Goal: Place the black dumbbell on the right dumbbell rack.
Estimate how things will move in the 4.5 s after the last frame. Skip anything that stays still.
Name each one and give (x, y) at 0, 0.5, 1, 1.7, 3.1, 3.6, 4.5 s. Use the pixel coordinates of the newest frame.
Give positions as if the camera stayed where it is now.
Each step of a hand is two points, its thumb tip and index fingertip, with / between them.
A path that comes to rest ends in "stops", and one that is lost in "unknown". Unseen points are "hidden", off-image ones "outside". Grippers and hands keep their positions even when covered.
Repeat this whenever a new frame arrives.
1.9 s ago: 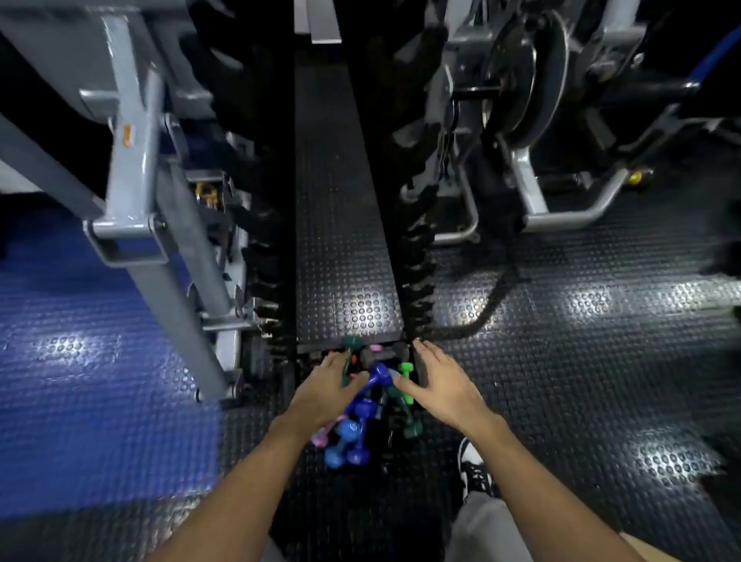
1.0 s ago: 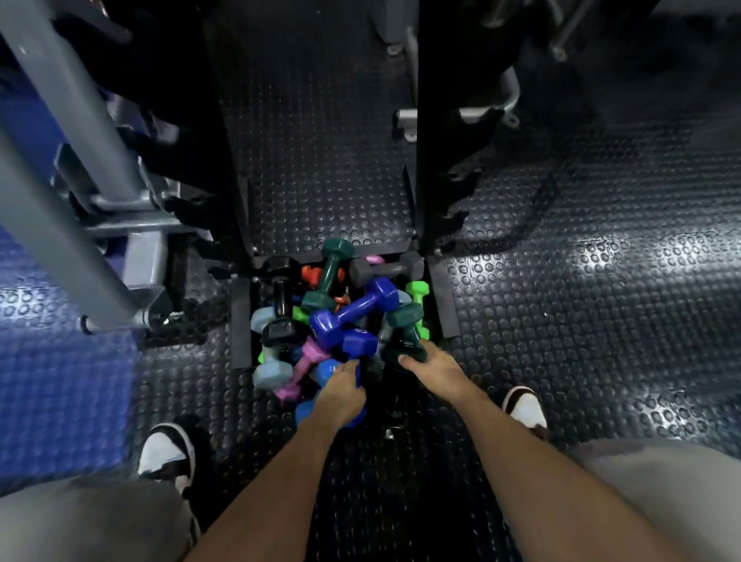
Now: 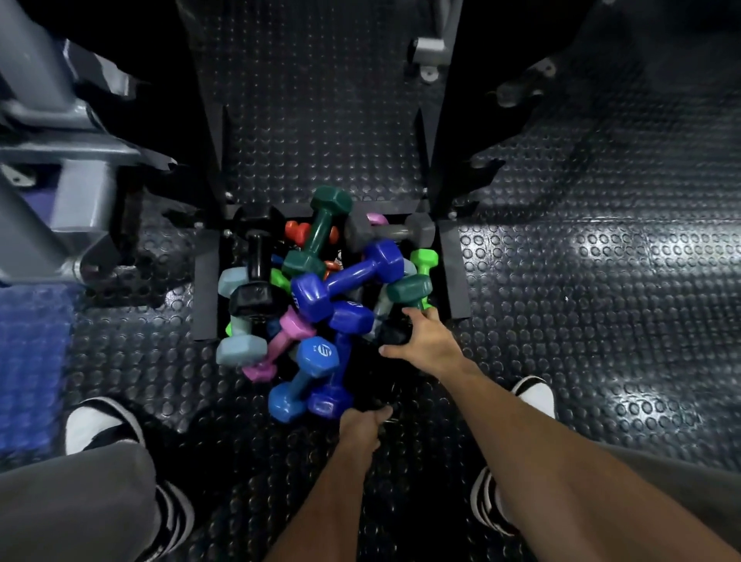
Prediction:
black dumbbell: (387, 373) (386, 376) (429, 296) (450, 300) (499, 186) (476, 193) (466, 211)
left hand: (389, 415)/(379, 416) (387, 414)/(374, 415) (442, 367)/(385, 320) (479, 368)/(427, 317) (464, 71)/(469, 82) (460, 75)/(464, 83) (403, 167)/(390, 163)
right hand: (378, 352)/(405, 312) (382, 349)/(398, 316) (418, 254)/(440, 219) (426, 305)/(449, 251) (496, 176)/(491, 175) (496, 176)/(476, 166) (489, 224)/(487, 229)

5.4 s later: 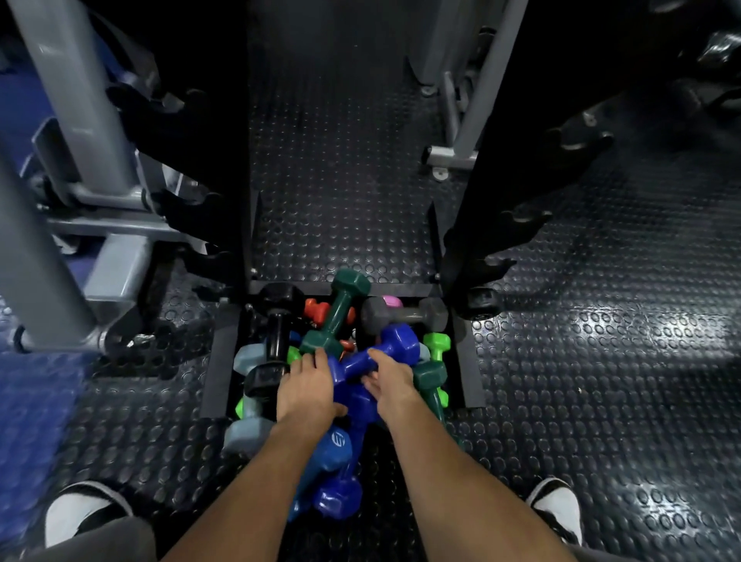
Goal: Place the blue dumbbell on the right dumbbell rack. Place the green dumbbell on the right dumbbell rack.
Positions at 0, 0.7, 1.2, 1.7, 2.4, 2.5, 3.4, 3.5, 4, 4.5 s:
dark blue dumbbell: (364, 362) (380, 359) (505, 344) (548, 251) (516, 245) (508, 250) (502, 255) (504, 255) (513, 261) (513, 261)
left hand: (347, 407)/(318, 347) (376, 412)/(344, 356) (494, 353)/(467, 323) (509, 163)/(497, 166) (498, 163)/(501, 168) (497, 164)/(501, 167) (495, 170)/(491, 171) (494, 168)/(490, 170) (469, 303)/(440, 289) (444, 395)/(424, 356)
right hand: (366, 353)/(366, 361) (376, 344)/(380, 352) (518, 317)/(523, 326) (550, 227)/(550, 236) (512, 219)/(513, 211) (508, 227)/(505, 219) (510, 247)/(502, 234) (515, 240)/(507, 230) (524, 326)/(520, 331) (456, 418)/(466, 430)

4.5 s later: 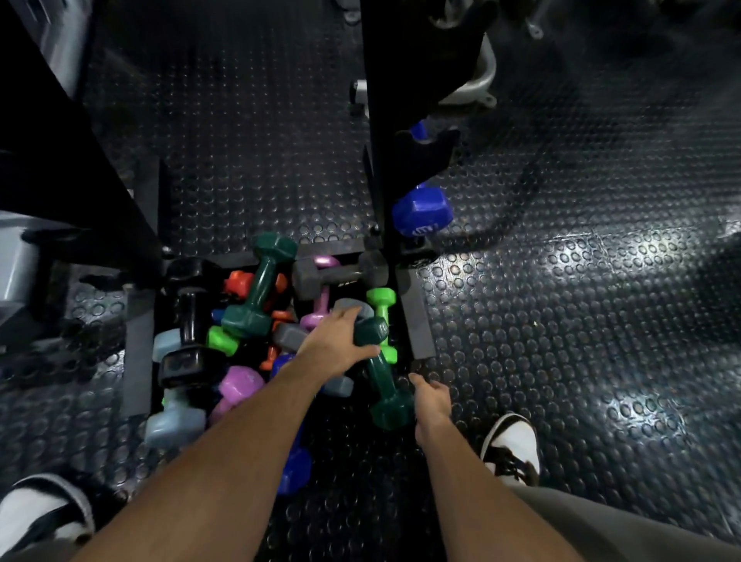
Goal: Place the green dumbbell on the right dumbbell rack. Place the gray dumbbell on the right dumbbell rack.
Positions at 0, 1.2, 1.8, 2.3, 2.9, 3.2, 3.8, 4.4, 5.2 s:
dark green dumbbell: (381, 373) (385, 376) (445, 325) (504, 196) (471, 70) (460, 80) (433, 114) (434, 134) (434, 134)
left hand: (380, 352)/(360, 314) (392, 338)/(373, 318) (419, 96)/(343, 4) (391, 50)/outside (393, 52)/outside (395, 44)/outside (392, 38)/outside (310, 281)/(297, 250) (318, 379)/(293, 331)
right hand: (404, 371)/(421, 382) (370, 360)/(375, 355) (446, 286)/(447, 293) (503, 178)/(487, 194) (470, 71)/(466, 68) (460, 67)/(444, 63) (467, 34)/(441, 78) (419, 281)/(419, 281) (332, 265)/(330, 269)

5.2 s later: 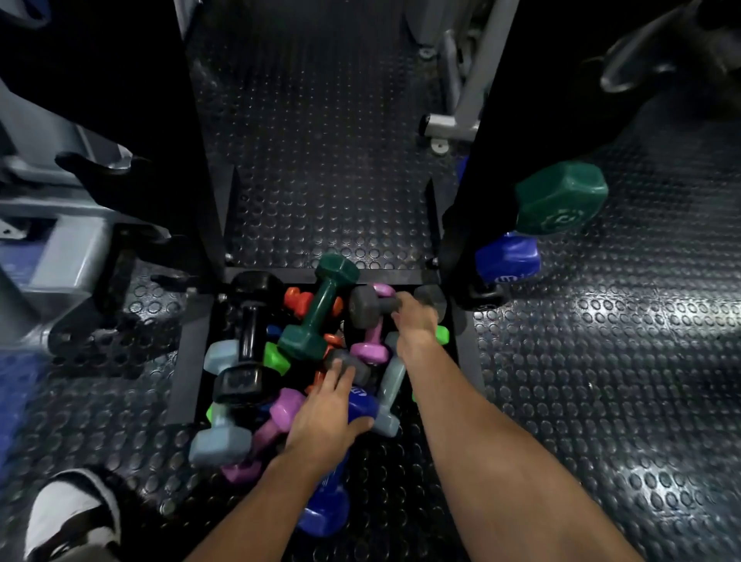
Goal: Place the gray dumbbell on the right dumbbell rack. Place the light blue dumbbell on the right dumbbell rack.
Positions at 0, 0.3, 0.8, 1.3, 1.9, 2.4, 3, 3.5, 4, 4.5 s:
gray dumbbell: (396, 305) (395, 304) (397, 304) (422, 354) (581, 352) outside outside (663, 32) (649, 57) (642, 87)
left hand: (371, 417)/(349, 361) (375, 419)/(349, 353) (371, 415)/(338, 357) (369, 419)/(337, 360) outside outside outside outside outside (417, 302)/(398, 265)
right hand: (396, 298)/(395, 302) (399, 297)/(399, 296) (394, 299)/(395, 295) (427, 331)/(408, 341) (571, 323)/(562, 320) outside (710, 5)/outside (652, 58)/(633, 21) (670, 31)/outside (503, 342)/(503, 330)

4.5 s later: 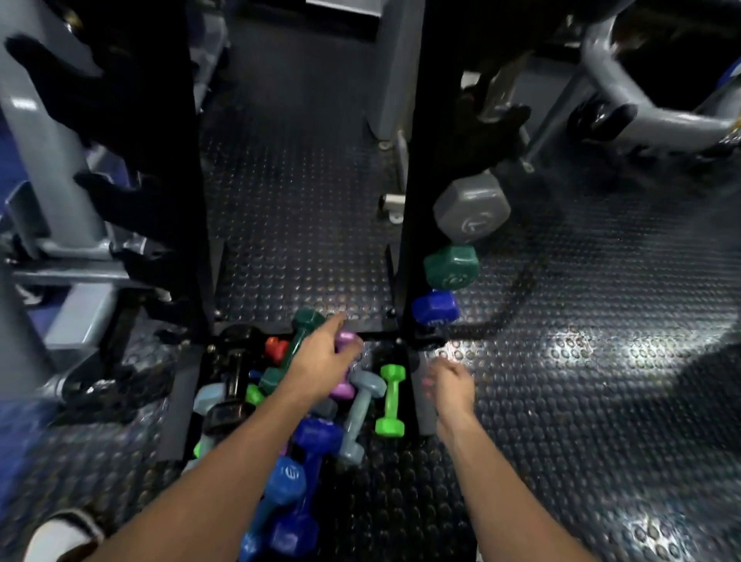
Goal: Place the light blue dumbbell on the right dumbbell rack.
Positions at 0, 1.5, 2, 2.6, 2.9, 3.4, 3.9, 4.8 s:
pale gray-blue dumbbell: (359, 416) (366, 422) (379, 439) (398, 400) (465, 364) (634, 118) (555, 51) (507, 95)
left hand: (361, 341)/(349, 314) (367, 448)/(361, 457) (383, 467)/(364, 469) (402, 432)/(378, 422) (410, 299)/(393, 294) outside outside outside
right hand: (434, 371)/(434, 362) (364, 395)/(368, 379) (384, 405)/(391, 396) (403, 383)/(398, 379) (466, 334)/(454, 341) (611, 85)/(594, 112) (549, 45)/(544, 39) (508, 93)/(503, 73)

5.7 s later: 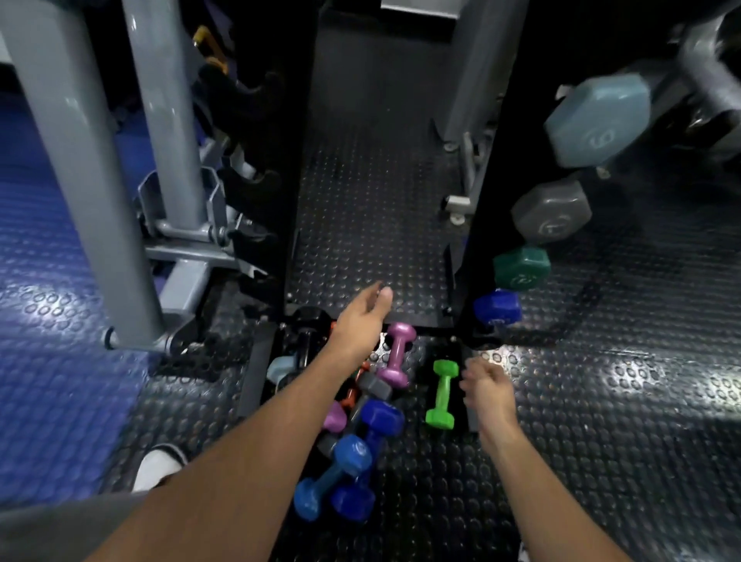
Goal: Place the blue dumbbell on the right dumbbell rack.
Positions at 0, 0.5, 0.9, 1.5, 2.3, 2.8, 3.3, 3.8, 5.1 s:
medium blue dumbbell: (331, 476) (331, 476) (319, 474) (323, 472) (500, 329) outside outside outside outside
left hand: (390, 289)/(381, 283) (343, 436)/(339, 433) (291, 473)/(296, 476) (305, 486)/(306, 488) (472, 384)/(444, 350) (593, 151)/(564, 129) outside outside outside
right hand: (470, 365)/(468, 363) (342, 489)/(352, 493) (332, 480)/(353, 435) (343, 462)/(354, 425) (507, 319)/(492, 320) (726, 159)/(682, 187) outside outside outside

